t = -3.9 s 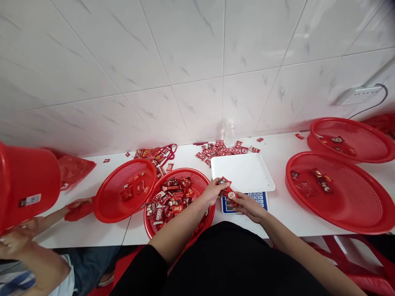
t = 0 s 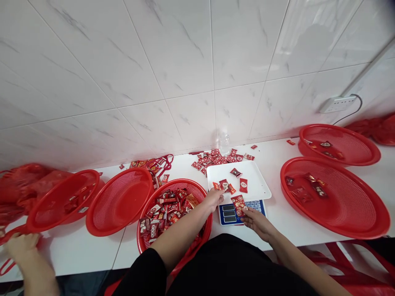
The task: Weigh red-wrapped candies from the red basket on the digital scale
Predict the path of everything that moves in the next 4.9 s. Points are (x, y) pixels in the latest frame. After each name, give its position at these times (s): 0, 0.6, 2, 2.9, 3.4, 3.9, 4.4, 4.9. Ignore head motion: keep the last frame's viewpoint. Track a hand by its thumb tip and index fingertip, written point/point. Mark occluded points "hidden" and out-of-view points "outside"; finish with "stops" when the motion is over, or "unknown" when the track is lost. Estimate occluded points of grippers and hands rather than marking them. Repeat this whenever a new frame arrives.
bunch of red-wrapped candies: (235, 183) (235, 183) (230, 181) (229, 180) (230, 177) (231, 179) (231, 182) (222, 190)
left hand: (227, 190)/(223, 189) (212, 187)/(212, 185) (202, 214)/(201, 206) (222, 195)/(218, 181) (231, 188)/(224, 172) unknown
right hand: (242, 208)/(241, 210) (242, 193)/(245, 186) (224, 192)/(227, 180) (241, 180)/(238, 175) (239, 170)/(234, 165) (234, 177)/(227, 172) (233, 177)/(228, 173) (219, 195)/(216, 177)

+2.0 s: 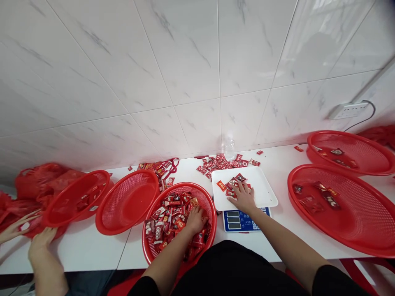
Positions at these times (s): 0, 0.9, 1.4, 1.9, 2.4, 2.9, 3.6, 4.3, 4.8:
bunch of red-wrapped candies: (235, 186) (235, 185) (235, 182) (236, 185) (235, 188) (227, 195) (202, 211) (138, 203) (133, 202)
left hand: (207, 218)/(205, 210) (227, 200)/(223, 185) (236, 193)/(229, 176) unknown
right hand: (229, 197)/(232, 185) (246, 185)/(243, 180) (245, 175)/(240, 169) (240, 182)/(232, 176) (239, 182)/(233, 178) (224, 199)/(221, 181) (204, 228)/(198, 204) (231, 225)/(228, 207) (233, 226)/(230, 209)

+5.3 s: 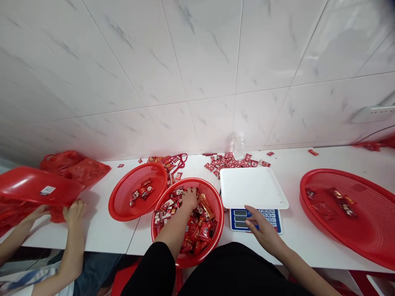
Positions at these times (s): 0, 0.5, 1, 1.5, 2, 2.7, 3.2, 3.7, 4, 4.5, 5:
bunch of red-wrapped candies: hidden hidden (198, 193) (225, 200) (245, 190) (249, 188) stops
left hand: (200, 200)/(195, 189) (206, 207)/(208, 202) (201, 194)/(201, 194) (225, 197)/(223, 195) (242, 176)/(240, 177) (203, 201)/(200, 192) (205, 205)/(206, 197) unknown
right hand: (248, 221)/(245, 207) (247, 222)/(243, 209) (248, 223)/(243, 211) (245, 211)/(239, 206) (260, 197)/(259, 196) (258, 209)/(254, 207) (258, 214)/(255, 212) stops

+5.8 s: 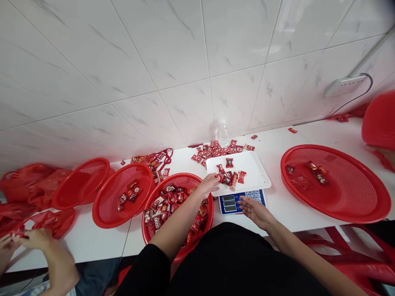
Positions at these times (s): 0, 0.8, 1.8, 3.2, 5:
bunch of red-wrapped candies: (230, 177) (230, 177) (232, 175) (217, 181) (286, 186)
left hand: (222, 178)/(218, 174) (217, 213)/(207, 190) (216, 210)/(206, 191) stops
right hand: (243, 198)/(242, 197) (242, 189)/(241, 187) (244, 178)/(242, 177) (223, 181)/(223, 177) unknown

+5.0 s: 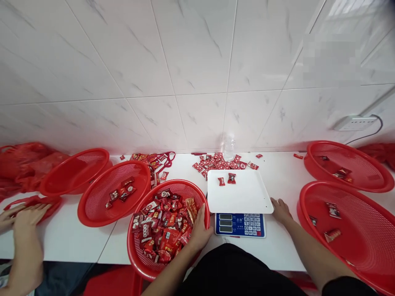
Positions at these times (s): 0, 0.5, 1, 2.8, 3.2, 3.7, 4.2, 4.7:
red plastic mesh basket: (352, 233) (352, 233) (331, 214) (324, 208) stops
bunch of red-wrapped candies: hidden hidden hidden hidden hidden (179, 196) (209, 199) (241, 191)
left hand: (209, 228)/(204, 205) (209, 227)/(204, 205) (209, 227)/(204, 205) (182, 202)/(176, 195) (186, 208)/(184, 201) (184, 196)/(183, 197) (208, 187)/(210, 190) (221, 181)/(223, 181)

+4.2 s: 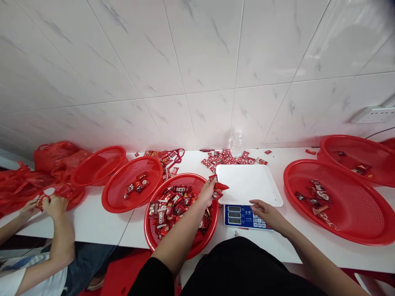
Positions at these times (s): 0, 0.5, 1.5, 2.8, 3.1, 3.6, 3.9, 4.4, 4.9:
bunch of red-wrapped candies: (218, 188) (248, 181) stops
small red-wrapped candies: hidden hidden hidden hidden hidden (187, 184) (213, 184) (238, 183) (238, 182)
left hand: (216, 178)/(218, 182) (229, 172)/(231, 173) (196, 194)/(192, 190) (193, 198)/(196, 195) (192, 196)/(194, 195) (190, 184)/(190, 180) (217, 186)/(218, 182) (235, 190)/(240, 184) (214, 210)/(212, 199)
right hand: (253, 208)/(249, 203) (259, 210)/(255, 206) (254, 202)/(251, 194) (320, 161)/(332, 148) (260, 237)/(250, 219) (250, 238)/(240, 219) (251, 241)/(241, 222) (255, 239)/(245, 222) (251, 208)/(249, 195)

